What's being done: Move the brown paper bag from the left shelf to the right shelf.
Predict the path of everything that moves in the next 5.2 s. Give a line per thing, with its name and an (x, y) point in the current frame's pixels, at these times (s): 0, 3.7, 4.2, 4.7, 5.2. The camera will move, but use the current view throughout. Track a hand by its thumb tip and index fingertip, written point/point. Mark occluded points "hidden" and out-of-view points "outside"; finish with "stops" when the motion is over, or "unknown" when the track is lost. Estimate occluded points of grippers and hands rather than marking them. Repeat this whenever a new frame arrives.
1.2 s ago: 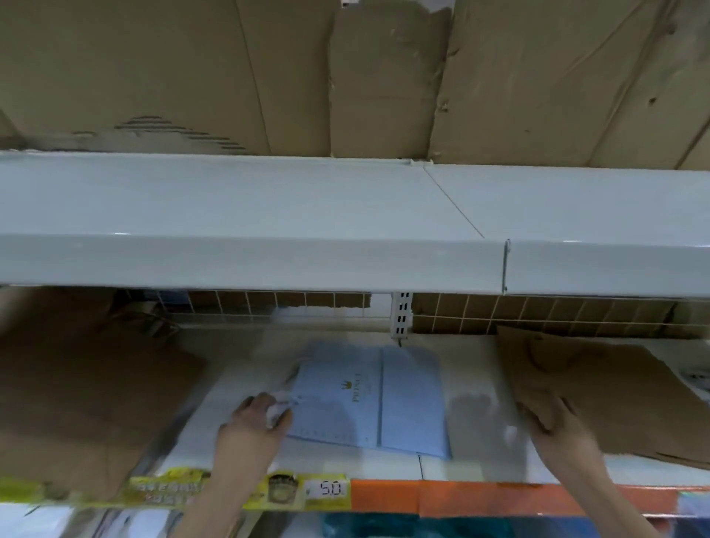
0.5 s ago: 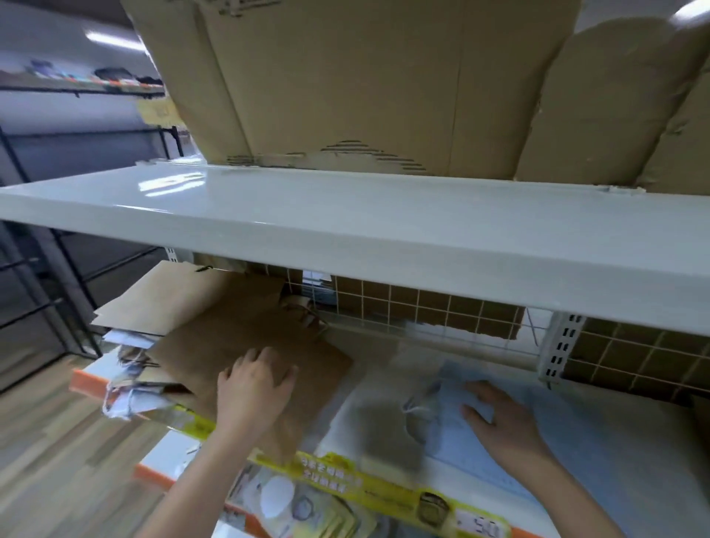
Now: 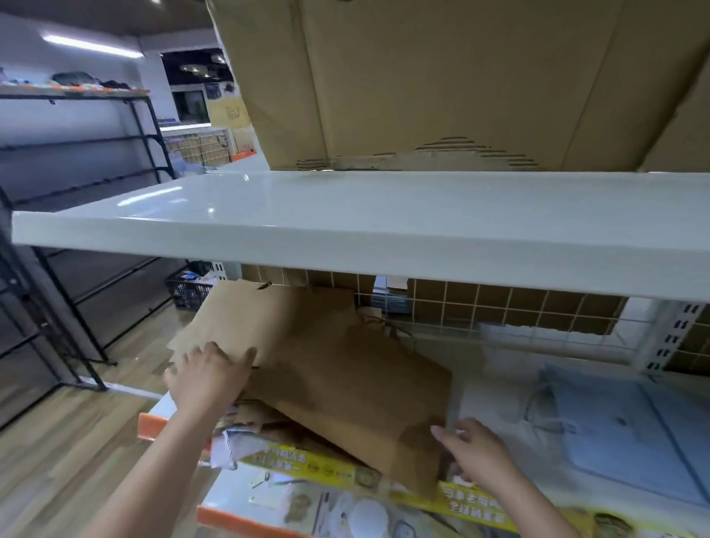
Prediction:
brown paper bag: (349, 394) outside outside outside outside
left hand: (250, 345)/(214, 356) outside outside outside outside
right hand: (428, 427)/(449, 438) outside outside outside outside

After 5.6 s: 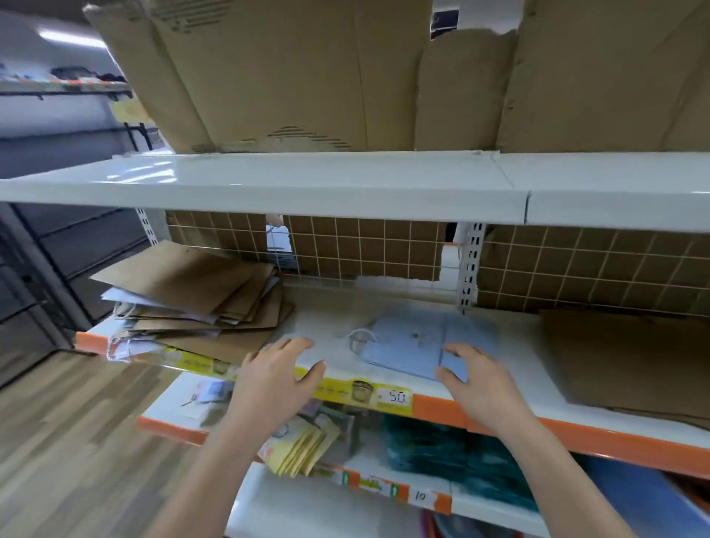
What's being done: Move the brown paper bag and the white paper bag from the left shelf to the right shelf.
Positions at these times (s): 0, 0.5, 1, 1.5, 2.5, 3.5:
brown paper bag: (177, 277) (177, 277) (177, 277) (173, 279) (108, 277) (191, 273)
translucent white bag: hidden hidden hidden hidden (205, 284) (284, 288)
left hand: (324, 361)/(314, 341) (228, 331)/(225, 322) (173, 297)/(166, 298) (141, 279)/(122, 283) (53, 269)/(37, 267) (129, 267)/(128, 256)
right hand: (438, 363)/(442, 341) (338, 333)/(346, 321) (287, 311)/(296, 300) (241, 312)/(253, 305) (187, 288)/(229, 292) (294, 313)/(311, 300)

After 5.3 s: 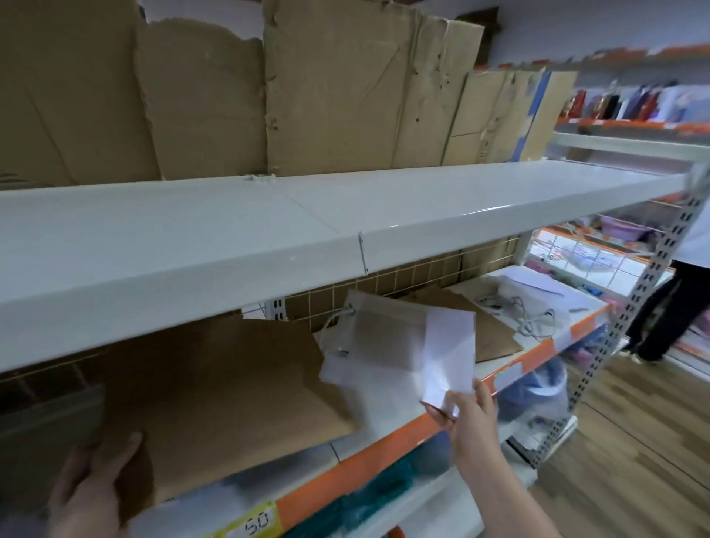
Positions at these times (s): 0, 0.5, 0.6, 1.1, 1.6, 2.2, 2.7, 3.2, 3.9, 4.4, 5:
brown paper bag: hidden hidden hidden (399, 342) (419, 334) (442, 321) stops
translucent white bag: (402, 353) (484, 326) (496, 322) (561, 304) (544, 295) (532, 301) (527, 298) (517, 293) stops
right hand: (444, 399)/(457, 371) (541, 357)/(550, 338) (555, 350)/(561, 332) (610, 336)/(614, 321) (591, 316)/(591, 304) (576, 300)/(577, 284) (551, 301)/(553, 303) (548, 300)/(545, 293) (476, 342)/(464, 317) (387, 405)/(373, 375) (212, 426)/(209, 398)

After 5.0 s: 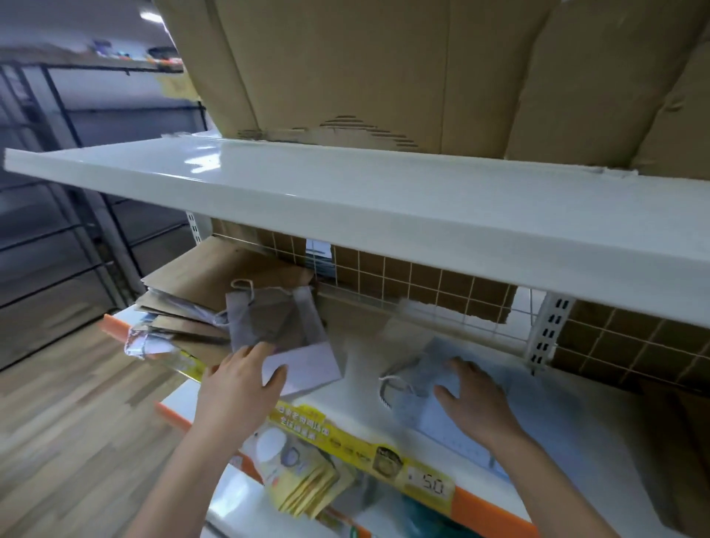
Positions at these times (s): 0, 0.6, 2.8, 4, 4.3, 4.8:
brown paper bag: (211, 275) (217, 277) (291, 323) outside outside outside
translucent white bag: (283, 338) (276, 346) (493, 430) outside outside outside
left hand: (284, 356)/(276, 339) (195, 301)/(190, 291) (227, 347)/(223, 329) (654, 430)/(624, 397) outside outside
right hand: (434, 380)/(442, 358) (320, 370)/(335, 364) (550, 505)/(586, 475) outside outside outside

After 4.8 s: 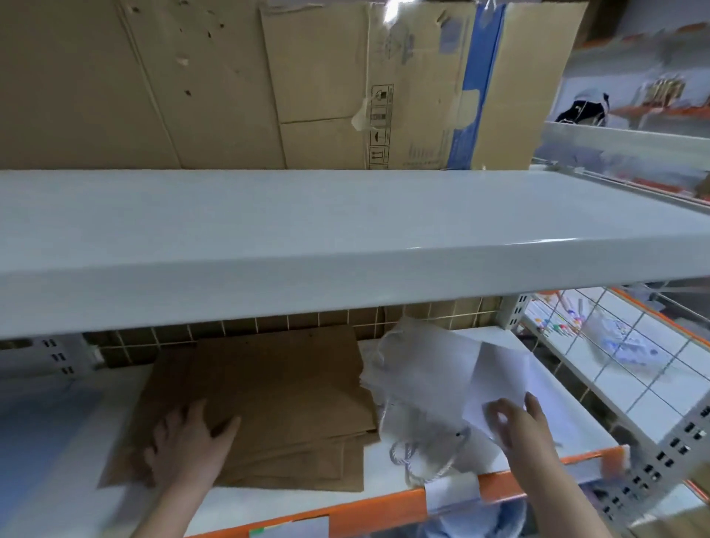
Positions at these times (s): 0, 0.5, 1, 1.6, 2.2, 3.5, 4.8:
translucent white bag: (446, 377) (475, 381) stops
left hand: (237, 412)/(201, 397) (250, 422)/(224, 395) (234, 418)/(229, 395) (43, 450)/(59, 428) outside outside outside
right hand: (491, 406)/(504, 391) (511, 410)/(508, 396) (485, 396)/(494, 387) (296, 417)/(310, 384) outside outside outside

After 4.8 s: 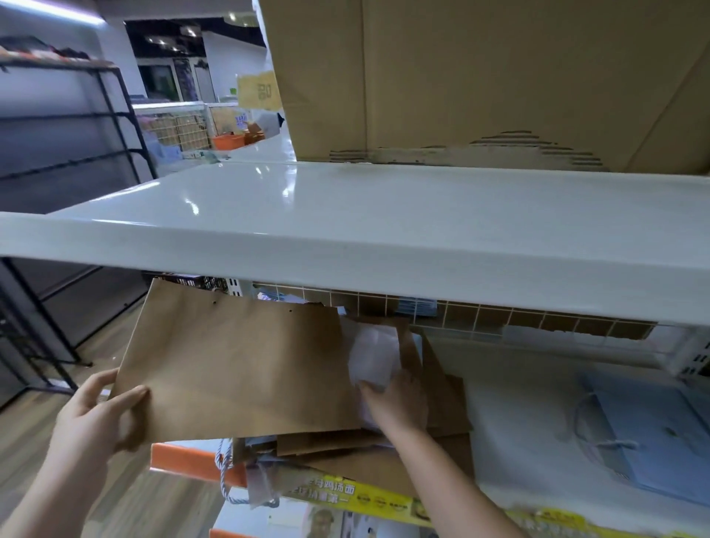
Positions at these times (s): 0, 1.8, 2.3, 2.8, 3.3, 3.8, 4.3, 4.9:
brown paper bag: (238, 366) (636, 449) outside outside outside outside outside outside
translucent white bag: (372, 357) outside outside outside outside outside outside outside
left hand: (145, 390)/(139, 367) (626, 493)/(600, 472) unknown
right hand: (358, 378)/(389, 374) outside outside outside outside outside outside outside

